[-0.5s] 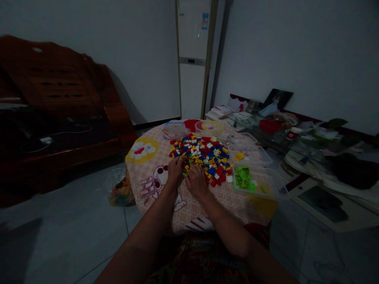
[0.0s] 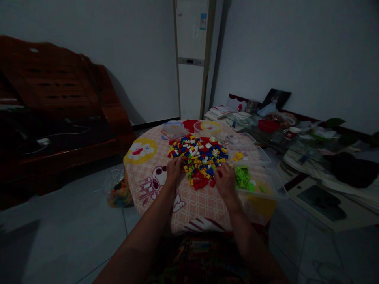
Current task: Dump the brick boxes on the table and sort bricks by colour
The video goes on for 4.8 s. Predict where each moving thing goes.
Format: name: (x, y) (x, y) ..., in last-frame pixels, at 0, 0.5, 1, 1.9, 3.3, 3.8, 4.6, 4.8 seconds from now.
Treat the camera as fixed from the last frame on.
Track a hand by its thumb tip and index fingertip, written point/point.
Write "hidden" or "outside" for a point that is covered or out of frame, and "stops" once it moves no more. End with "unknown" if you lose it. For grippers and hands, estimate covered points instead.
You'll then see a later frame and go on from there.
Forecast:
small green brick: (219, 170) (237, 170) hidden hidden hidden hidden hidden hidden
small green brick: hidden hidden hidden (193, 161) (241, 166) hidden hidden hidden
left hand: (181, 158)/(184, 159) (186, 166)/(187, 161) stops
right hand: (215, 170)/(214, 172) (234, 171)/(232, 170) (197, 171)/(193, 168) (193, 166)/(189, 167) (238, 167)/(236, 165) (195, 168)/(193, 169) (198, 168)/(195, 166) (212, 167)/(210, 166)

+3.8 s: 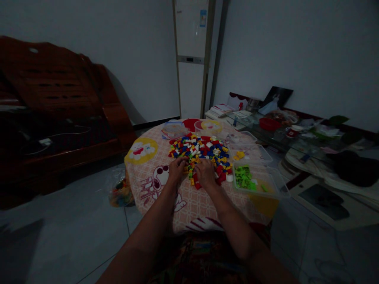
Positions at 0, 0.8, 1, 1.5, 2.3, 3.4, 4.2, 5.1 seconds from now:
small green brick: hidden hidden (214, 164) (241, 166) hidden hidden hidden hidden
right hand: (196, 167)/(194, 168) (199, 167)/(196, 165) (213, 167)/(211, 166) (239, 167)/(237, 166) (192, 167)/(189, 169) (212, 168)/(209, 166) (227, 168)/(223, 166) (189, 175)/(189, 170)

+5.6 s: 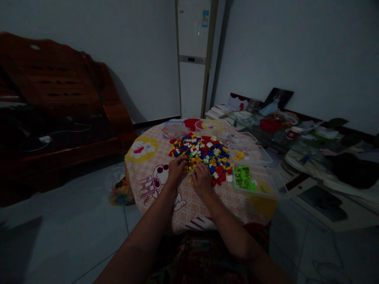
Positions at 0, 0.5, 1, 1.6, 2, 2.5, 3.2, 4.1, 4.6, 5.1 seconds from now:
small green brick: (192, 172) (232, 166) (245, 170) hidden hidden hidden hidden hidden hidden hidden
right hand: (194, 174)/(191, 169) (229, 168)/(227, 164) (243, 172)/(241, 168) (197, 174)/(193, 176) (193, 175)/(190, 175) (191, 174)/(189, 174) (229, 168)/(226, 169) (200, 180)/(198, 178) (196, 175)/(194, 170) (196, 168)/(195, 162)

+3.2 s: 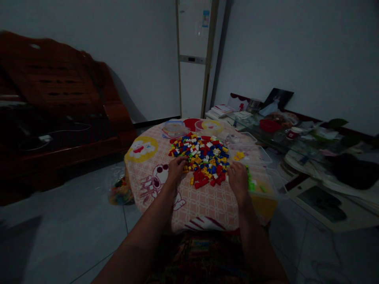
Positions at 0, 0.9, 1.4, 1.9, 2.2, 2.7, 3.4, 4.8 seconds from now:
right hand: (228, 168)/(225, 169) (200, 180)/(197, 178) (195, 174)/(194, 170) (195, 168)/(195, 162) (191, 172)/(187, 169) (201, 168)/(198, 169) (203, 167)/(200, 164) (203, 165)/(201, 165)

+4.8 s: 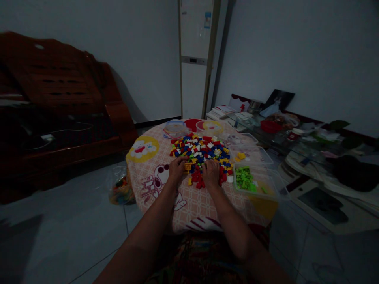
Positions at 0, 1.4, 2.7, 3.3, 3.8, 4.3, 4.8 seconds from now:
right hand: (204, 165)/(202, 166) (203, 169)/(200, 169) (246, 166)/(244, 166) (207, 166)/(204, 168) (198, 164)/(198, 167) (200, 162)/(199, 164) (224, 162)/(220, 161)

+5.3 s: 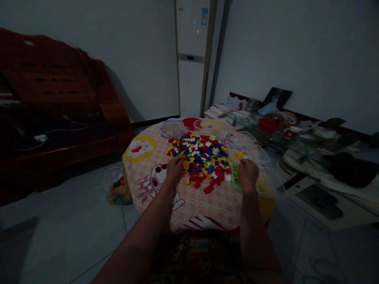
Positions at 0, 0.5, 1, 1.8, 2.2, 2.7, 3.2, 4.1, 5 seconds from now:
small green brick: hidden hidden hidden hidden (214, 160) (245, 164) hidden hidden hidden
small green brick: hidden hidden hidden hidden hidden hidden hidden (205, 162) (237, 163)
right hand: (241, 164)/(238, 162) (207, 165)/(205, 165) (203, 167)/(201, 166) (202, 167)/(201, 166) (213, 161)/(210, 158) (245, 165)/(244, 161) (211, 165)/(208, 164) (206, 164)/(204, 165) (235, 166)/(232, 165)

